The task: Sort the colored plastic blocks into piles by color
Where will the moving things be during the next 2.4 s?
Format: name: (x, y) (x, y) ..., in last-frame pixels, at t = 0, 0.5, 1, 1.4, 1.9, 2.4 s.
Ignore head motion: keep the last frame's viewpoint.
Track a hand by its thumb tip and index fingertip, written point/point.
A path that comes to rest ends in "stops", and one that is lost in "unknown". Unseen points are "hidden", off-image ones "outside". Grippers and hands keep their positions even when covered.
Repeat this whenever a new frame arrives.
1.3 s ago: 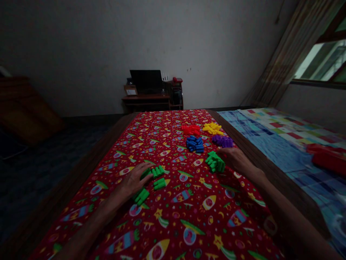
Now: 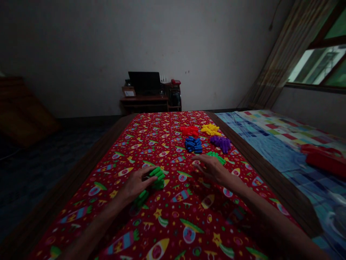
green plastic block: (142, 198) (142, 198) (143, 190) (166, 181) (218, 154) hidden
green plastic block: (158, 185) (158, 185) (158, 185) (160, 185) (161, 185) (168, 182)
left hand: (158, 177)/(158, 169) (154, 184)/(155, 180) (140, 197)/(148, 185) (164, 186)/(167, 180) (162, 187)/(166, 180) (170, 186)/(167, 170)
right hand: (196, 168)/(190, 162) (198, 163)/(195, 162) (222, 154)/(220, 154) (182, 186)/(175, 179) (222, 155)/(219, 153) (192, 177)/(185, 168)

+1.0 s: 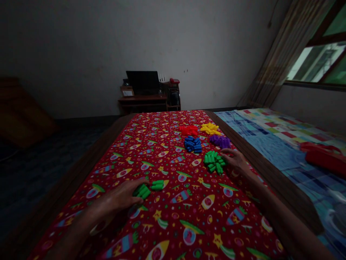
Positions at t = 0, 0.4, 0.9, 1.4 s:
green plastic block: (142, 191) (164, 182) (217, 154) hidden
green plastic block: (157, 186) (159, 186) (160, 185) (167, 182)
left hand: (139, 199)/(147, 186) (163, 187)/(166, 181) (161, 188)/(165, 180) (169, 187)/(167, 170)
right hand: (221, 154)/(219, 154) (181, 187)/(174, 179) (221, 154)/(218, 152) (192, 178)/(184, 168)

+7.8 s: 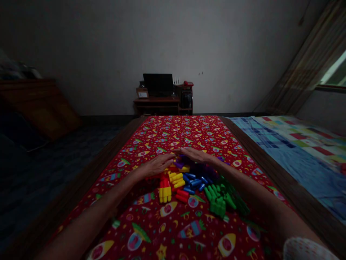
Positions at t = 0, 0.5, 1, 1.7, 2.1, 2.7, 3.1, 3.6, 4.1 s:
bunch of red plastic blocks: (172, 185) (170, 179) (155, 168) hidden hidden (151, 183) (149, 194) (152, 201) (155, 196)
bunch of yellow plastic blocks: (174, 181) (174, 171) (160, 166) (160, 172) (151, 157) (150, 167) (144, 181) (140, 195) (139, 194)
bunch of blue plastic blocks: (195, 182) (199, 174) (182, 159) (162, 156) (162, 154) (158, 152) (149, 151) (143, 164) (146, 172)
bunch of purple plastic blocks: (203, 166) (203, 164) (171, 158) (169, 160) (169, 154) (162, 156) (155, 161) (149, 166) (156, 170)
bunch of green plastic blocks: (224, 199) (226, 187) (193, 179) (166, 183) (154, 181) (153, 175) (150, 181) (148, 189) (146, 199)
left hand: (174, 160)/(178, 157) (239, 247)/(248, 232) (188, 193)/(194, 187) (144, 195)/(145, 174) (159, 192)/(155, 168) (132, 161)/(133, 152) (127, 148)/(134, 144) (137, 149)/(145, 150) (113, 216)/(114, 178)
right hand: (182, 148)/(173, 153) (235, 161)/(227, 157) (188, 146)/(179, 150) (190, 183)/(188, 166) (159, 173)/(163, 154) (170, 139)/(170, 145) (150, 137)/(145, 141) (140, 147)/(130, 157) (178, 193)/(172, 166)

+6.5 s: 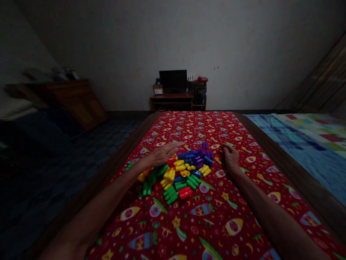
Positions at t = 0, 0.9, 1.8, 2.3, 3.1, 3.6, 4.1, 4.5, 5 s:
bunch of red plastic blocks: (172, 162) (185, 156) (183, 155) (196, 154) (197, 151) (202, 148) (198, 147) (196, 148) (190, 150)
bunch of yellow plastic blocks: (175, 172) (196, 164) (197, 165) (203, 168) (206, 159) (210, 158) (196, 154) (199, 156) (197, 158)
bunch of blue plastic blocks: (191, 158) (203, 153) (204, 153) (216, 159) (218, 153) (218, 152) (220, 150) (218, 153) (212, 153)
bunch of purple plastic blocks: (203, 152) (209, 152) (220, 148) (220, 148) (220, 148) (225, 142) (220, 142) (222, 144) (215, 152)
bunch of green plastic blocks: (172, 186) (198, 183) (198, 184) (203, 187) (212, 177) (217, 179) (208, 172) (201, 167) (196, 171)
left hand: (179, 150)/(184, 145) (188, 174)/(185, 148) (172, 143)/(175, 141) (192, 182)/(200, 167) (180, 160)/(181, 149) (204, 156)/(204, 142) (221, 172)/(223, 167) (182, 143)/(185, 135) (174, 141)/(178, 138)
right hand: (224, 148)/(220, 145) (224, 148)/(221, 145) (224, 146)/(222, 145) (229, 146)/(227, 143) (229, 146)/(226, 143) (229, 146)/(227, 143) (230, 144)/(230, 143) (226, 138)/(223, 135) (207, 138)/(204, 143)

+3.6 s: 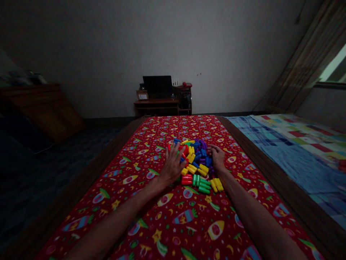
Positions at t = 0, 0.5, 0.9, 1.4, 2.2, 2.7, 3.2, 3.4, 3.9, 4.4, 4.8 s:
bunch of red plastic blocks: (184, 153) (181, 152) (180, 153) (174, 155) (173, 158) stops
bunch of yellow plastic blocks: (192, 163) (181, 159) (183, 160) (179, 159) stops
bunch of blue plastic blocks: (201, 155) (203, 153) (201, 156) (194, 155) (188, 154) stops
bunch of purple plastic blocks: (201, 147) (201, 146) (202, 148) (198, 156) stops
bunch of green plastic blocks: (201, 183) (192, 178) (184, 173) (181, 177) (179, 179) stops
yellow plastic block: hidden hidden hidden (184, 145) (183, 147) (201, 133) (217, 136) (224, 137) stops
yellow plastic block: hidden hidden hidden (176, 143) (176, 143) (176, 143) (176, 143) (176, 143) (187, 136) (207, 138) (223, 139)
left hand: (188, 161)/(187, 147) (205, 175)/(207, 170) (165, 149)/(169, 141) (157, 148)/(162, 145) (155, 148)/(161, 147) (156, 147)/(161, 148) stops
right hand: (212, 148)/(210, 146) (213, 146)/(213, 145) (208, 142)/(205, 138) (190, 142)/(189, 147) (183, 146)/(186, 150) (205, 136)/(204, 137) (223, 131)/(222, 131) (192, 134)/(189, 133) (191, 138)/(190, 137) (222, 132)/(222, 130) (173, 146)/(167, 146)

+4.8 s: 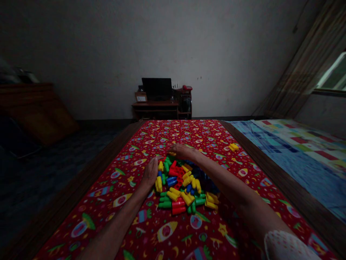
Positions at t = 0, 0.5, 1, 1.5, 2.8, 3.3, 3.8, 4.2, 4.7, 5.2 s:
yellow plastic block: (172, 153) (207, 140) (229, 146) (231, 150) (231, 150) (231, 150) (231, 150) hidden hidden hidden
yellow plastic block: (187, 168) (187, 168) (187, 168) (185, 168) (241, 149) (241, 149) hidden hidden hidden hidden
yellow plastic block: (187, 176) (187, 176) (187, 176) (187, 176) (187, 176) (184, 180) (242, 146) (239, 150) stops
left hand: (157, 158)/(164, 159) (157, 158)/(165, 160) (157, 159)/(164, 160) (157, 158)/(164, 160) (158, 159)/(165, 160) (158, 159)/(165, 160) (158, 159)/(165, 161) (158, 158)/(165, 161) (158, 159)/(165, 160) (164, 165)/(163, 165)
right hand: (175, 155)/(168, 155) (205, 144)/(207, 137) (227, 144)/(227, 142) (186, 174)/(183, 171) (197, 161)/(197, 162) (185, 180)/(185, 178) (244, 150)/(245, 149) (245, 148)/(240, 147) (187, 169)/(185, 170) (180, 171)/(181, 172)

